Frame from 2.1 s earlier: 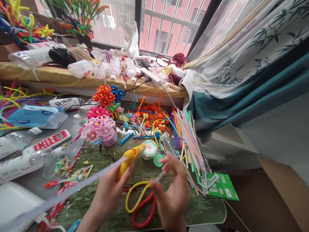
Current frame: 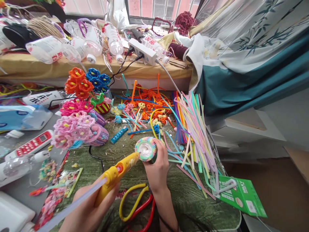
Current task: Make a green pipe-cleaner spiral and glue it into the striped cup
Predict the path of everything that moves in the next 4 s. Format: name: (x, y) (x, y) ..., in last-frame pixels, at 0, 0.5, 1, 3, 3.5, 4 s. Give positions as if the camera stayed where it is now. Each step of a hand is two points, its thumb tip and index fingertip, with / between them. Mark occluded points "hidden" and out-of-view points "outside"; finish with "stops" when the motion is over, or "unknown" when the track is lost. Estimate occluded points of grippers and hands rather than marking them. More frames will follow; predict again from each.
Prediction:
yellow hot glue gun: (116, 174) (119, 176) (114, 173) (120, 179) (120, 176) hidden
long translucent glue stick: (72, 206) (72, 207) (57, 206) (67, 212) (59, 208) hidden
pastel striped pipe-cleaner cup: (146, 150) (147, 149) (148, 150) (149, 150) (146, 151) (137, 154)
left hand: (117, 189)/(109, 202) (121, 187)/(120, 195) (116, 187)/(104, 206) (119, 191)/(121, 196) (124, 182)/(118, 199) unknown
right hand: (149, 154)/(153, 140) (151, 154)/(155, 140) (150, 152)/(155, 140) (153, 155)/(157, 141) (150, 156)/(153, 143) (136, 163)/(146, 145)

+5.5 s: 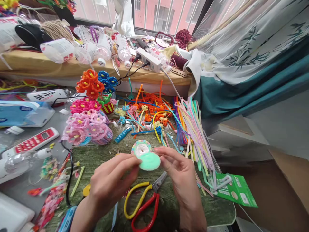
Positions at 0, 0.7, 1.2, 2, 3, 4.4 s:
green pipe-cleaner spiral: (149, 161) (147, 161) (149, 156) (134, 139) (143, 151) (142, 151)
left hand: (135, 166)/(140, 166) (144, 158)/(142, 161) (142, 158)/(141, 155) (129, 137)/(125, 136) (141, 143)/(142, 143) (131, 160)/(147, 151)
right hand: (160, 158)/(157, 154) (148, 163)/(151, 153) (147, 158)/(149, 158) (139, 162)/(147, 142) (142, 163)/(145, 142) (142, 164)/(145, 143)

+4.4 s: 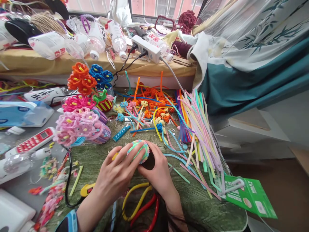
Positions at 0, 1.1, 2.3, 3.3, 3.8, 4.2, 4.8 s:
pastel striped pipe-cleaner cup: (142, 154) (138, 153) (138, 153) (139, 153) (139, 152) (140, 167) (134, 215)
green pipe-cleaner spiral: (139, 151) (138, 152) (138, 151) (138, 151) (137, 150) (135, 166) (124, 211)
left hand: (127, 161)/(144, 151) (121, 170)/(137, 153) (121, 172)/(138, 160) (121, 166)/(134, 159) (116, 166)/(132, 159) (137, 177)/(138, 148) outside/(133, 172)
right hand: (140, 164)/(143, 142) (144, 170)/(141, 154) (139, 163)/(144, 143) (138, 162)/(143, 142) (133, 161)/(143, 142) (141, 185)/(139, 147) (141, 227)/(119, 196)

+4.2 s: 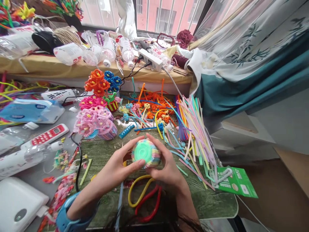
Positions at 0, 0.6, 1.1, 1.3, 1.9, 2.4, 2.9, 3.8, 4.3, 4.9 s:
pastel striped pipe-cleaner cup: (147, 153) (146, 183) (140, 159) (140, 150) (142, 151) (142, 153) (142, 156) (141, 158) (144, 159) (143, 162)
green pipe-cleaner spiral: (143, 153) (138, 181) (133, 159) (134, 150) (138, 150) (138, 153) (138, 155) (140, 159) (144, 159) (142, 162)
left hand: (146, 159)/(145, 139) (149, 194)/(143, 155) (142, 164)/(139, 137) (143, 150)/(141, 130) (145, 149)/(144, 133) (146, 152)/(144, 134) (144, 152)/(143, 133) (145, 152)/(143, 135) (145, 154)/(145, 136) (146, 153)/(146, 139)
right hand: (147, 170)/(146, 137) (150, 199)/(136, 166) (143, 173)/(132, 146) (143, 163)/(135, 138) (143, 163)/(139, 140) (143, 164)/(140, 142) (141, 167)/(140, 143) (136, 164)/(143, 148) (134, 167)/(148, 148) (137, 163)/(148, 150)

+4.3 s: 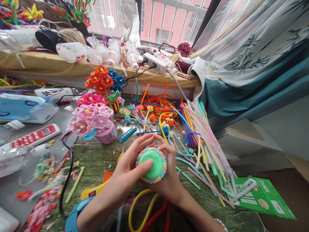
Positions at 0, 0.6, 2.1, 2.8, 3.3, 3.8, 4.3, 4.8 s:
pastel striped pipe-cleaner cup: (152, 165) (150, 169) (151, 168) (150, 168) (154, 168) (152, 168) (153, 167) (153, 155)
green pipe-cleaner spiral: (152, 165) (149, 169) (150, 168) (150, 170) (154, 169) (152, 169) (153, 168) (153, 154)
left hand: (154, 158)/(152, 137) (155, 157)/(153, 141) (162, 164)/(154, 139) (157, 157)/(152, 138) (154, 158)/(152, 136) (154, 159)/(150, 134) (156, 162)/(152, 136) (154, 162)/(150, 137)
right hand: (138, 177)/(157, 152) (141, 172)/(157, 153) (141, 173)/(157, 154) (142, 171)/(156, 157) (143, 171)/(160, 156) (141, 174)/(160, 157) (141, 173)/(159, 154) (153, 177)/(158, 138)

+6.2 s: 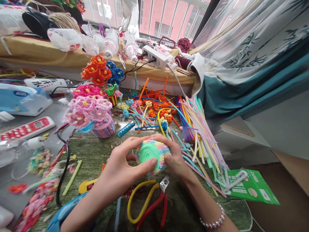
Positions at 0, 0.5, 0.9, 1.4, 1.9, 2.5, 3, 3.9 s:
left hand: (158, 158)/(156, 142) (159, 157)/(156, 141) (156, 158)/(156, 140) (154, 154)/(151, 140) (153, 148)/(148, 142) (151, 146)/(149, 140) (152, 147)/(149, 140) (154, 148)/(151, 142)
right hand: (165, 159)/(150, 142) (164, 159)/(150, 143) (165, 160)/(151, 142) (165, 145)/(152, 134) (156, 159)/(146, 137) (152, 161)/(148, 136) (151, 161)/(147, 136) (153, 159)/(147, 136)

